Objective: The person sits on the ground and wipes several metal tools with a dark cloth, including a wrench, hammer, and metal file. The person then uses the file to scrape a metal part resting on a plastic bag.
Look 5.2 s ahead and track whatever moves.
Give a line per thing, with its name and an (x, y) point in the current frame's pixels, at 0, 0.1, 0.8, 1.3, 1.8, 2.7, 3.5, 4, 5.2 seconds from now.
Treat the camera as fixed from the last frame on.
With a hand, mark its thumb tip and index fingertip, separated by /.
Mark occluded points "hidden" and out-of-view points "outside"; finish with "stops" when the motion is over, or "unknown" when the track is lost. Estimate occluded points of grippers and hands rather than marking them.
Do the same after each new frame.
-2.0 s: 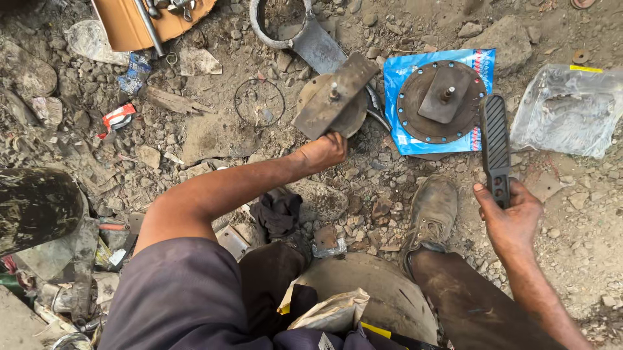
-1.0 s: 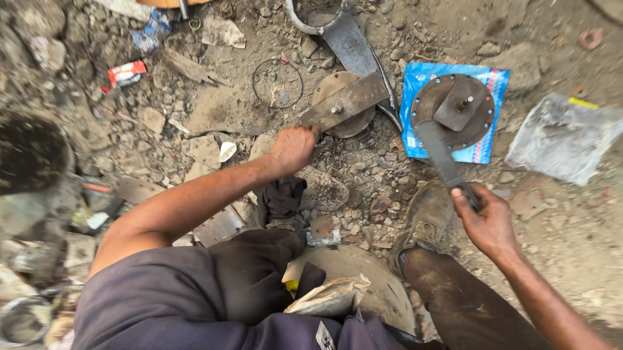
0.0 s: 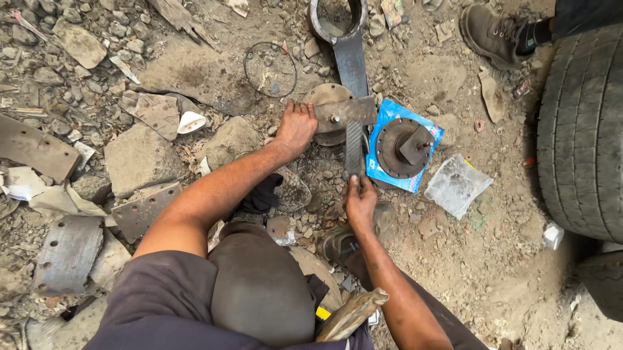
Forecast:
black ridged metal file: (353, 156) (350, 156) (362, 132) (365, 81) (355, 170) (369, 139) (375, 118) (367, 137) (352, 144)
left hand: (300, 123)/(307, 101) (300, 123)/(308, 102) (300, 128)/(302, 117) (311, 134)/(310, 128) (306, 127)/(310, 110) (308, 130)/(311, 111) (305, 128)/(307, 110) (303, 127)/(308, 108) (306, 137)/(302, 104)
right hand: (352, 178)/(348, 180) (350, 175)/(347, 180) (362, 154)/(355, 172) (362, 110)/(360, 118) (352, 188)/(347, 201) (368, 155)/(366, 166) (375, 132)/(367, 151) (364, 152)/(362, 162) (353, 159)/(356, 170)

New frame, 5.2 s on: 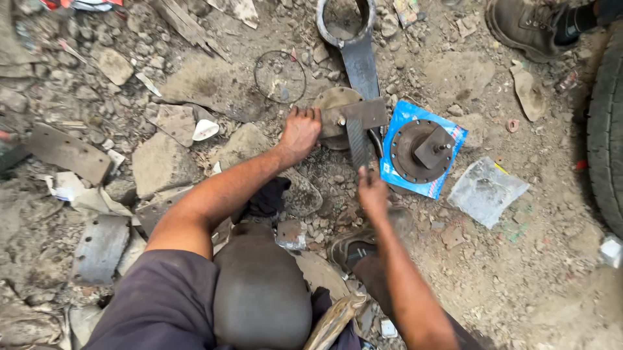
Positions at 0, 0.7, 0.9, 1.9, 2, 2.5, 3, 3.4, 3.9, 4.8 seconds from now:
black ridged metal file: (358, 151) (342, 160) (341, 160) (325, 118) (318, 102) (320, 141) (314, 162) (311, 124) (368, 168) (352, 150)
left hand: (314, 141)/(312, 109) (308, 138)/(311, 104) (296, 147)/(282, 117) (280, 162)/(265, 133) (280, 161)/(265, 131) (277, 161)/(262, 132) (276, 159)/(260, 130) stops
right hand: (359, 166)/(361, 177) (336, 178)/(329, 188) (343, 178)/(341, 189) (327, 136)/(329, 148) (322, 126)/(325, 139) (323, 158)/(325, 166) (319, 174)/(327, 182) (315, 142)/(323, 150) (370, 184)/(373, 195) (365, 164)/(372, 175)

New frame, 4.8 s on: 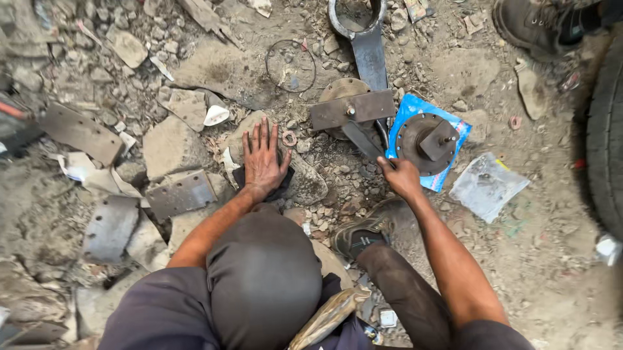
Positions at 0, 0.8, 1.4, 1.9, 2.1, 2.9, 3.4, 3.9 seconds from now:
black ridged metal file: (367, 145) (349, 127) (355, 148) (331, 157) (316, 161) (321, 143) (316, 147) (319, 127)
left hand: (291, 152)/(274, 123) (303, 156)/(293, 125) (303, 154)/(294, 124) (288, 154)/(275, 127) (283, 151)/(269, 121) (283, 153)/(266, 123) (285, 153)/(270, 122) (287, 150)/(272, 119)
right hand: (380, 158)/(386, 170) (353, 145)/(353, 152) (358, 164)/(355, 173) (332, 174)/(334, 177) (322, 179)/(321, 188) (326, 162)/(326, 176) (321, 160)/(326, 166) (322, 148)/(325, 161)

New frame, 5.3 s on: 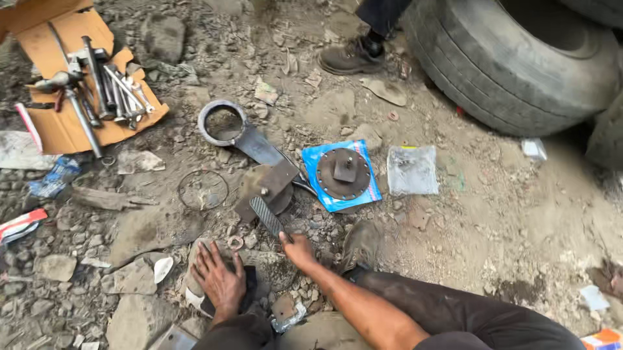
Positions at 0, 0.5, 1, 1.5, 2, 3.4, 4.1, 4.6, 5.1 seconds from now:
black ridged metal file: (269, 219) (261, 231) (279, 213) (268, 192) (281, 180) (269, 198) (254, 224) (255, 234) (252, 234)
left hand: (237, 258)/(211, 244) (237, 260)/(210, 248) (218, 272)/(189, 262) (223, 274)/(190, 267) (226, 274)/(194, 266) (228, 270)/(197, 263) stops
right hand: (278, 237)/(285, 246) (274, 240)/(279, 249) (289, 228)/(293, 239) (279, 190)/(299, 186) (287, 178)/(302, 171) (280, 207)/(292, 221) (262, 235)/(266, 248) (261, 251)/(259, 266) (258, 246)/(257, 261)

